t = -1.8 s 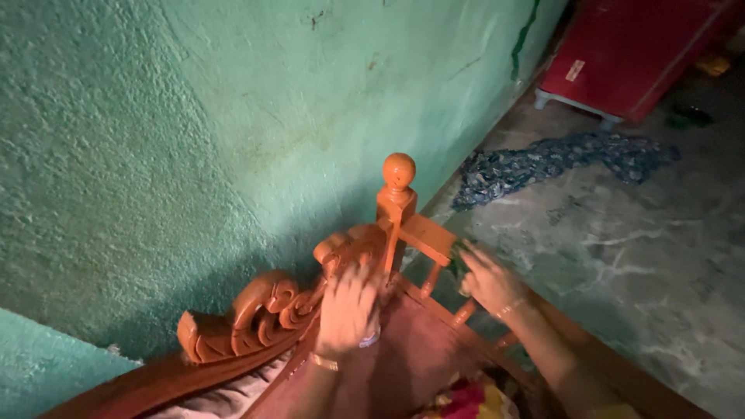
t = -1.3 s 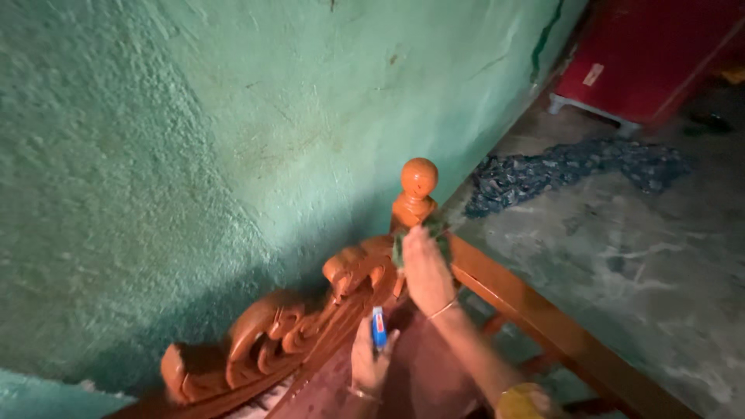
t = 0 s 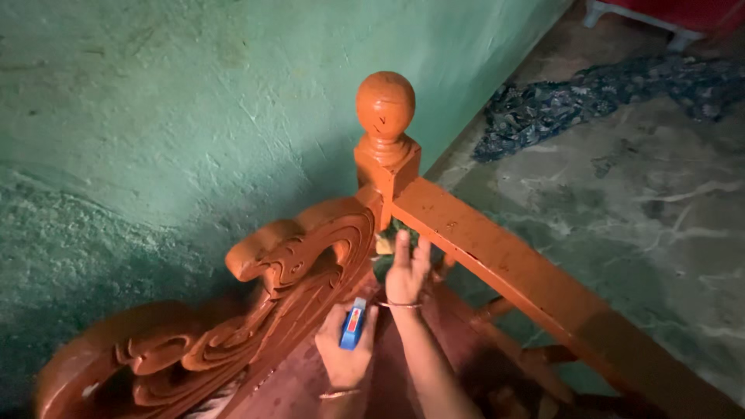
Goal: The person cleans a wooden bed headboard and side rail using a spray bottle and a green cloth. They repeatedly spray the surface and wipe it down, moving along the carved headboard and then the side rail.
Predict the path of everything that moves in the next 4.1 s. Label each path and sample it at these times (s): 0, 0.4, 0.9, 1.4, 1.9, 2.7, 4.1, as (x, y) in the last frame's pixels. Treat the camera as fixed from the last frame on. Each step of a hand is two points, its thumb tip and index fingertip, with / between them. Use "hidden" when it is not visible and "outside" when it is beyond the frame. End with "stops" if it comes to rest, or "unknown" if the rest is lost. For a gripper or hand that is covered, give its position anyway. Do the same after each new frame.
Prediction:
spray bottle with blue nozzle: (352, 331) (345, 339) (345, 337) (345, 337) (345, 337) (357, 360) (349, 367)
green cloth: (396, 250) (392, 259) (391, 254) (390, 252) (403, 270) (422, 317) (395, 268)
left hand: (373, 309)/(361, 310) (362, 322)/(351, 326) (360, 318)/(350, 326) (358, 323)/(352, 318) (360, 317)/(349, 326) (402, 328)/(373, 326) (367, 348)/(351, 350)
right hand: (404, 239)/(410, 224) (395, 251)/(400, 239) (387, 254)/(404, 235) (379, 257)/(403, 238) (391, 285)/(398, 252) (404, 328)/(407, 312) (380, 285)/(395, 255)

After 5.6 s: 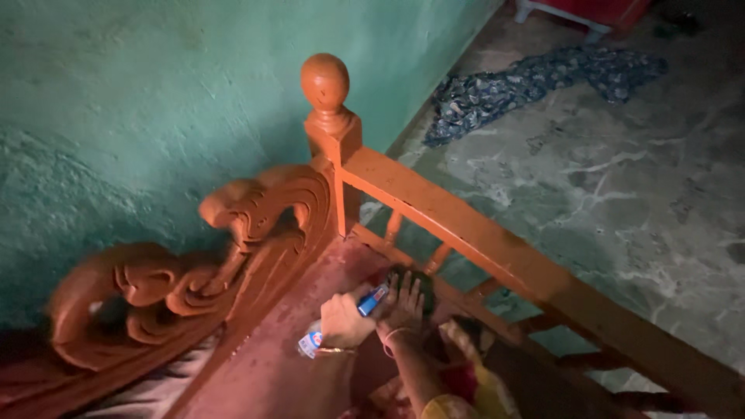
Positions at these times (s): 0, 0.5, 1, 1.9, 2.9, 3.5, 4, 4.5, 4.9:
spray bottle with blue nozzle: (340, 321) (338, 300) (367, 322) (358, 361) (365, 341) (385, 359) (375, 371) (400, 368) (402, 360)
green cloth: (413, 291) (413, 291) (408, 285) (424, 350) (403, 270) (446, 309) (469, 336) (438, 289) (460, 336)
left hand: (387, 303)/(372, 290) (370, 291)/(363, 281) (396, 304)/(382, 298) (384, 339)/(376, 331) (383, 322)/(371, 317) (420, 342)/(407, 330) (417, 345)/(396, 345) (425, 350)/(414, 345) (426, 342)/(416, 337)
right hand: (383, 304)/(397, 274) (378, 302)/(392, 273) (385, 308)/(386, 271) (367, 385)/(395, 334) (385, 282)/(395, 260) (421, 327)/(427, 298) (441, 351)/(448, 322) (415, 291)/(427, 271) (426, 349)/(429, 321)

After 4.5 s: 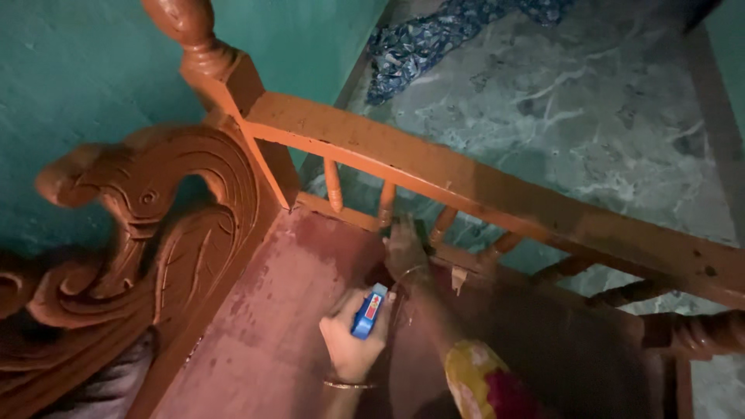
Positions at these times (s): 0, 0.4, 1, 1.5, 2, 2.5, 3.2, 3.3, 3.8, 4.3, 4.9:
spray bottle with blue nozzle: (365, 319) (369, 311) (369, 317) (367, 318) (365, 315) (453, 315) stops
green cloth: (407, 235) (436, 277) (462, 264) (462, 290) (465, 273) (511, 268) (495, 262) (497, 263) (555, 303) (547, 312) (557, 314)
left hand: (389, 295)/(377, 293) (390, 287)/(380, 284) (392, 299)/(381, 300) (387, 297)/(375, 294) (385, 292)/(369, 296) (477, 298)/(461, 294) (474, 295)/(456, 289) (474, 295)/(454, 297) (477, 292)/(460, 286) (467, 290)/(451, 286) (478, 298)/(463, 297)
right hand: (384, 242)/(393, 219) (404, 297)/(403, 269) (445, 285)/(446, 266) (431, 308)/(436, 275) (442, 284)/(446, 254) (491, 272)/(496, 254) (475, 276)/(488, 253) (476, 278)/(487, 255) (542, 313)/(552, 284) (522, 328)/(531, 297) (552, 333)/(554, 300)

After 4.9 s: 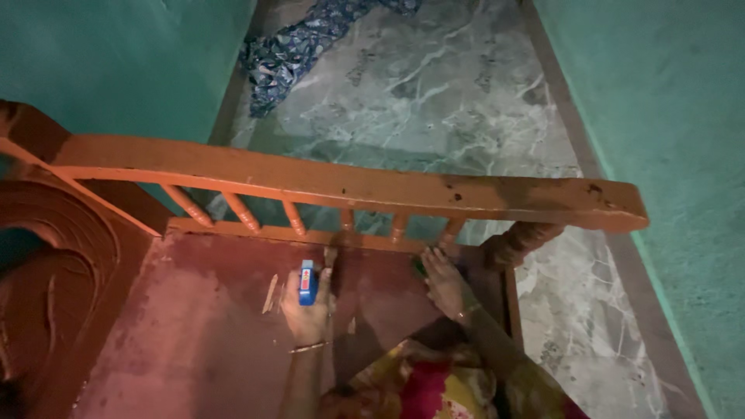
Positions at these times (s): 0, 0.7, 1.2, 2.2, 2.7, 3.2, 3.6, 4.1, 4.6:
spray bottle with blue nozzle: (307, 291) (313, 289) (474, 272) (399, 285) (455, 268) (477, 280) (502, 284) (414, 281) (372, 263)
green cloth: (430, 265) (447, 259) (617, 212) (437, 193) (637, 182) (576, 176) (621, 218) (622, 211) (447, 184)
left hand: (329, 272)/(319, 275) (329, 272)/(319, 275) (518, 253)/(477, 242) (431, 271)/(413, 260) (492, 254)/(472, 242) (552, 251)/(512, 238) (586, 256)/(544, 241) (475, 236)/(447, 228) (404, 247)/(380, 237)
right hand: (427, 283)/(426, 255) (439, 281)/(441, 256) (636, 201)/(624, 189) (424, 213)/(420, 183) (629, 176)/(643, 162) (567, 180)/(569, 164) (636, 187)/(629, 177) (633, 186)/(627, 173) (425, 207)/(421, 199)

